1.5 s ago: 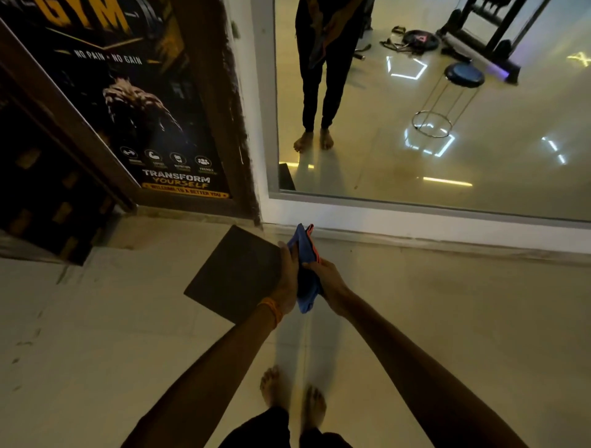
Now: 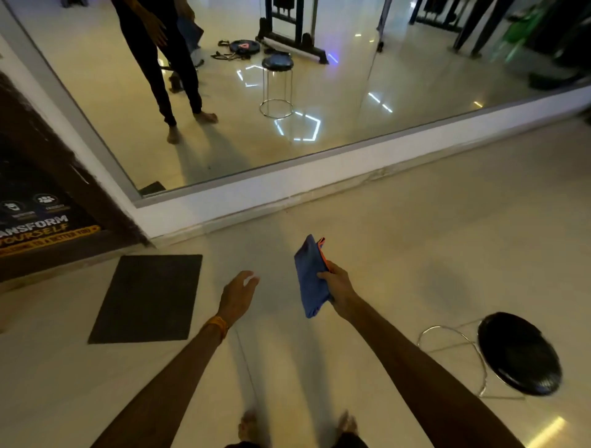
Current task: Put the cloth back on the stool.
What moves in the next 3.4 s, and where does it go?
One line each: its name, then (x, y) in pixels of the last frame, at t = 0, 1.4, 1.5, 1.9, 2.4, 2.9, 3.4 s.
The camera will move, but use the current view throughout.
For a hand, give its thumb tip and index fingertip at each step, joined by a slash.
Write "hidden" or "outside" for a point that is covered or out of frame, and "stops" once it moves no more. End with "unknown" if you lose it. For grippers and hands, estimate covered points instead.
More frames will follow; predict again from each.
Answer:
blue cloth with orange trim: (311, 275) (556, 292) (572, 296) outside outside (571, 349) (526, 353)
left hand: (256, 279)/(252, 274) (511, 281)/(497, 280) (530, 287)/(514, 286) outside/(575, 306) outside/(574, 334) (581, 371)/(560, 371) (522, 369)/(509, 367)
right hand: (318, 281)/(312, 266) (570, 297)/(556, 287) (588, 303)/(572, 292) outside outside (582, 348)/(561, 334) (543, 355)/(527, 341)

